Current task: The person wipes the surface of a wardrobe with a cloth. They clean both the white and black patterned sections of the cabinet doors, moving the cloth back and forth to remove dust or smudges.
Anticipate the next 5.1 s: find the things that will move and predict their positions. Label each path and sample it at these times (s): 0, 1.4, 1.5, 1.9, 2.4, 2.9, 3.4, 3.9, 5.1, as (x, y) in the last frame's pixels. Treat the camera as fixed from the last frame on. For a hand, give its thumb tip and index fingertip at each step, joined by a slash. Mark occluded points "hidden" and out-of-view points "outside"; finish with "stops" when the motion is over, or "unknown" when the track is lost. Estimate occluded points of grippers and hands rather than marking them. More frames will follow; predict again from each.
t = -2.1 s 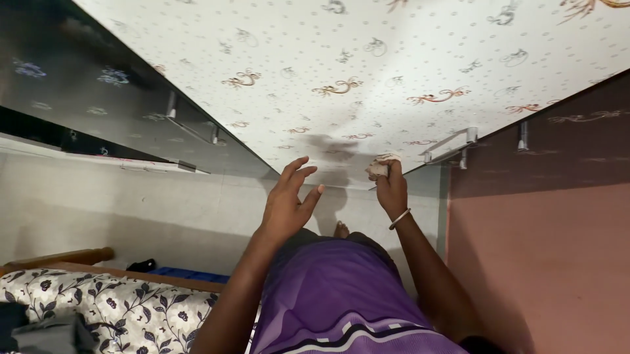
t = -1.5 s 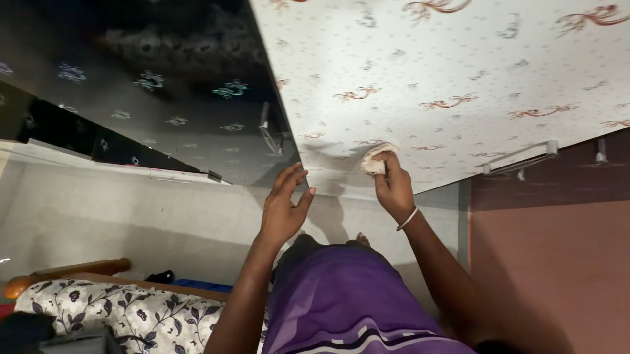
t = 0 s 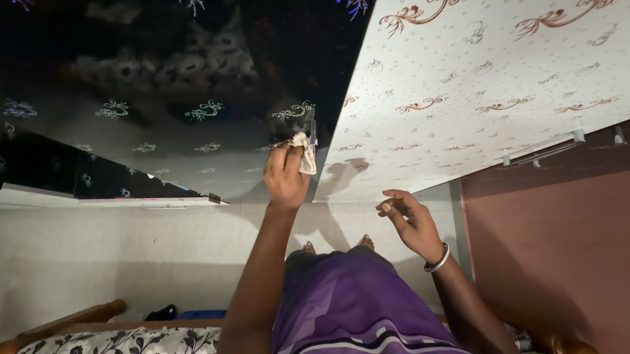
cream and pink cleaning cloth: (304, 151) (193, 125) (229, 132) (301, 136) (296, 135) (213, 125) (264, 123) (256, 126) (305, 107)
left hand: (302, 157)/(300, 144) (203, 139)/(193, 125) (237, 140)/(224, 124) (307, 146)/(302, 133) (289, 144)/(285, 128) (203, 129)/(196, 121) (257, 125)/(247, 117) (250, 129)/(244, 126) (305, 107)/(300, 109)
right hand: (385, 208)/(384, 194) (372, 219)/(374, 204) (371, 220)/(373, 206) (355, 206)/(354, 187) (313, 176)/(314, 143) (308, 168)/(300, 156) (311, 173)/(296, 160) (315, 175)/(296, 163) (416, 168)/(412, 159)

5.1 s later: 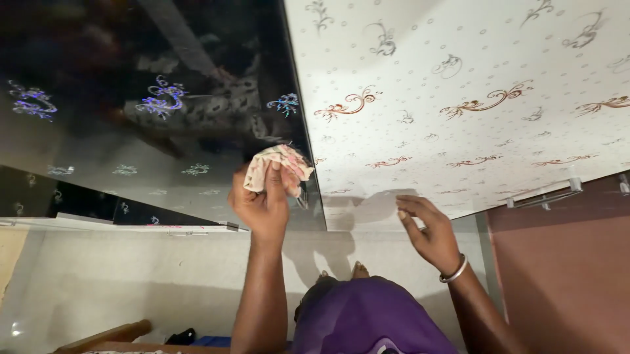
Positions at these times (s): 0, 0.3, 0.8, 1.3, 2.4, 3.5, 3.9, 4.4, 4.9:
cream and pink cleaning cloth: (279, 165) (311, 165) (265, 158) (274, 133) (78, 105) outside (17, 162) (252, 157) (290, 154)
left hand: (278, 166)/(275, 167) (306, 162)/(297, 166) (257, 158)/(250, 157) (256, 144)/(248, 124) (58, 99)/(35, 92) outside (22, 158)/outside (257, 161)/(241, 140) (306, 174)/(319, 154)
right hand: (400, 213)/(397, 203) (418, 205)/(415, 196) (415, 213)/(410, 204) (395, 218)/(392, 209) (350, 216)/(351, 207) (284, 219)/(277, 207) (287, 215)/(283, 208) (285, 219)/(282, 215) (291, 232)/(286, 222)

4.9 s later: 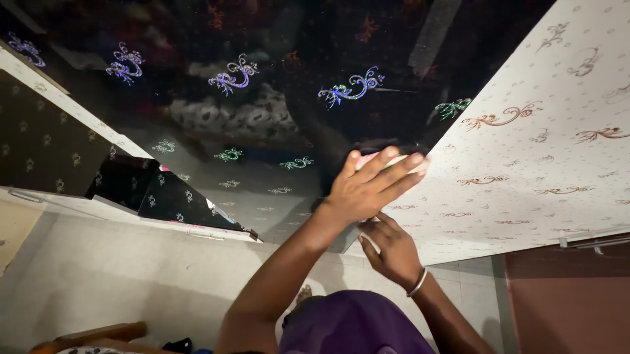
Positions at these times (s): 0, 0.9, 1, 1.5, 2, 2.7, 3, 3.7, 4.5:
cream and pink cleaning cloth: (389, 162) (202, 154) (197, 152) (139, 144) (196, 154) (301, 162) (345, 167) (381, 179) (336, 178)
left hand: (401, 182)/(422, 165) (215, 164)/(205, 143) (207, 163)/(192, 140) (165, 151)/(128, 137) (225, 157)/(192, 151) (324, 174)/(297, 154) (359, 183)/(349, 159) (394, 195)/(411, 180) (335, 189)/(346, 175)
right hand: (362, 239)/(359, 229) (361, 218)/(365, 198) (362, 216)/(368, 193) (364, 207)/(370, 197) (364, 207)/(369, 198) (363, 209)/(367, 199) (366, 210)/(370, 199) (364, 221)/(368, 208) (363, 207)/(368, 200)

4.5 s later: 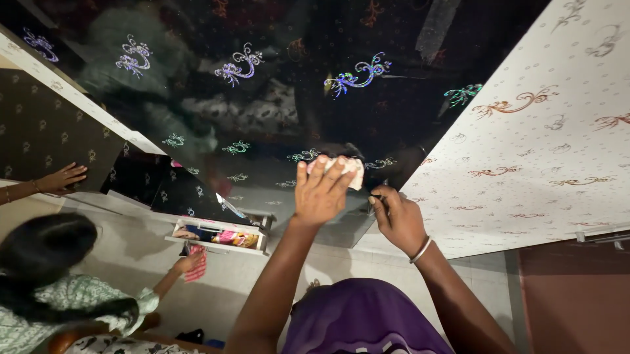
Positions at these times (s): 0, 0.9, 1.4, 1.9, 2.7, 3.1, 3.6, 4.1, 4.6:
cream and pink cleaning cloth: (344, 170) (200, 147) (154, 144) (256, 161) (362, 177) (384, 183) (403, 185) (434, 188) (575, 194)
left hand: (342, 181)/(354, 167) (218, 160)/(200, 145) (183, 151)/(157, 145) (283, 175)/(259, 163) (370, 197)/(370, 174) (388, 203)/(394, 184) (405, 203)/(414, 185) (418, 208)/(427, 192) (420, 206)/(427, 195)
right hand: (371, 199)/(376, 192) (371, 200)/(376, 192) (372, 201)/(375, 195) (372, 201)/(375, 196) (375, 206)/(377, 196) (395, 218)/(396, 204) (412, 207)/(407, 190) (456, 194)/(441, 193) (618, 211)/(594, 207)

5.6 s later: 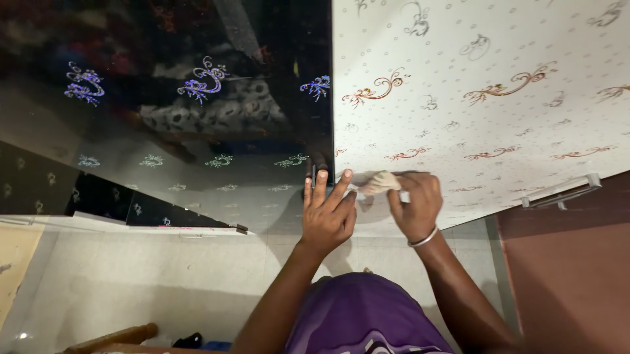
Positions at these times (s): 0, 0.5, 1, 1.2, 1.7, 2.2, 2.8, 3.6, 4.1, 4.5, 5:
cream and pink cleaning cloth: (381, 183) (523, 186) (499, 184) (526, 183) (523, 190) (512, 196) (494, 189) (479, 202) (463, 197) (452, 185) (397, 204)
left hand: (352, 201)/(352, 195) (353, 200)/(353, 194) (374, 209)/(370, 193) (388, 211)/(382, 192) (399, 215)/(388, 195) (418, 220)/(400, 196) (400, 278)/(387, 252) (417, 254)/(399, 230) (400, 242)/(385, 219) (361, 231)/(350, 211) (323, 222)/(319, 206)
right hand: (392, 182)/(400, 177) (538, 177)/(547, 184) (506, 190)/(506, 182) (532, 191)/(535, 185) (521, 196)/(525, 193) (517, 207)/(518, 200) (511, 195)/(519, 191) (475, 205)/(479, 202) (468, 199)/(474, 195) (451, 186)/(455, 182) (397, 206)/(401, 202)

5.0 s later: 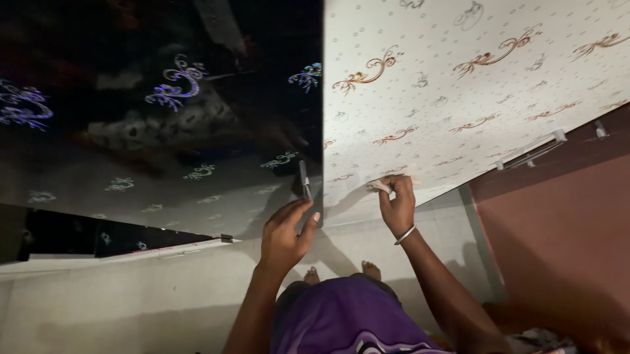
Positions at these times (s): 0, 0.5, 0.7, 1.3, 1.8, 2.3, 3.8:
cream and pink cleaning cloth: (383, 185) (365, 165) (349, 172) (344, 173) (384, 86) hidden hidden
left hand: (316, 216)/(310, 201) (307, 196)/(305, 186) (308, 193)/(309, 189) (308, 197)/(305, 194) (306, 144)/(294, 120) unknown
right hand: (384, 187)/(387, 182) (361, 168)/(367, 166) (342, 180)/(343, 173) (340, 182)/(340, 172) (367, 93)/(371, 92) unknown

